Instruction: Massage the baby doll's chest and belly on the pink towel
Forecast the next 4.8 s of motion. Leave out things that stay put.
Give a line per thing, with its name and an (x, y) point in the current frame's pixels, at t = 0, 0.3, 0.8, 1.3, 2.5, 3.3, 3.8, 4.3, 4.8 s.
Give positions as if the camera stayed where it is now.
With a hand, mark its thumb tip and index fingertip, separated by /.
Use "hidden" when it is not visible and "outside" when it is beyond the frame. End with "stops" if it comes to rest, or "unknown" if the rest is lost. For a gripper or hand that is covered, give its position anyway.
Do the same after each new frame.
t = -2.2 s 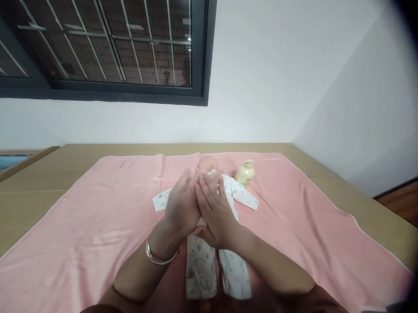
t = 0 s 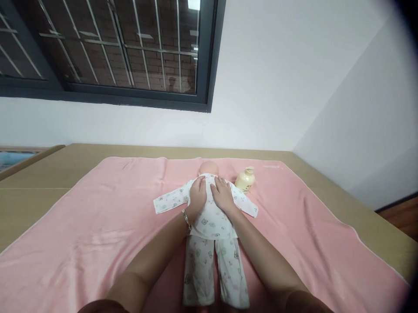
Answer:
right hand: (211, 185)/(214, 177) (206, 195)/(200, 188) (215, 184)/(213, 182) (213, 183)/(214, 179) (213, 186)/(217, 180) (214, 186)/(211, 177) stops

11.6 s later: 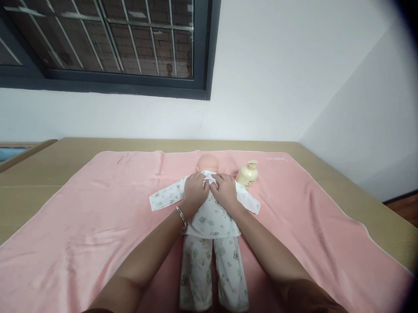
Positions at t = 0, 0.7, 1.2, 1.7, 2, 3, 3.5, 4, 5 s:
left hand: (206, 181)/(206, 180) (205, 180)/(205, 174) (205, 180)/(205, 174) (205, 180)/(205, 174) (205, 180)/(205, 174) (199, 176)/(204, 176) (194, 167)/(202, 167) (211, 162)/(218, 159) (226, 177)/(237, 177)
right hand: (214, 182)/(211, 175) (214, 182)/(211, 172) (214, 182)/(211, 173) (214, 182)/(212, 173) (214, 182)/(212, 173) (207, 183)/(208, 171) (208, 184)/(209, 173) (217, 184)/(210, 177) (244, 166)/(242, 156)

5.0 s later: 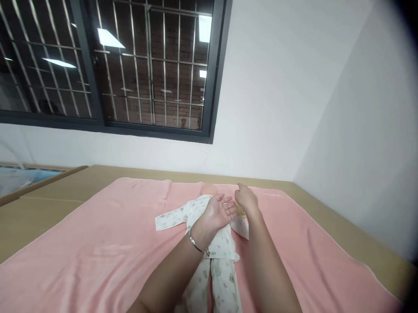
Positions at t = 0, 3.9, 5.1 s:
left hand: (224, 196)/(232, 197) (183, 194)/(194, 176) (199, 195)/(205, 198)
right hand: (239, 191)/(238, 183) (184, 282)/(194, 224) (210, 203)/(211, 197)

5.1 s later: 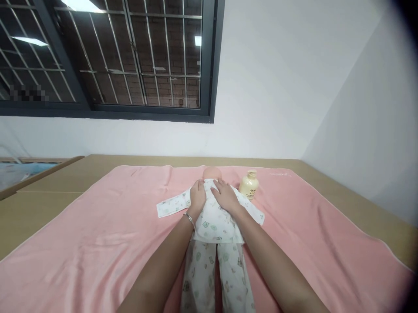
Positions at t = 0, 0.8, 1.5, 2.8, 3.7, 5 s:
left hand: (200, 180)/(206, 183) (206, 182)/(210, 186) (208, 186)/(212, 187) (210, 185)/(213, 183) (207, 185)/(210, 184) (207, 186)/(210, 183)

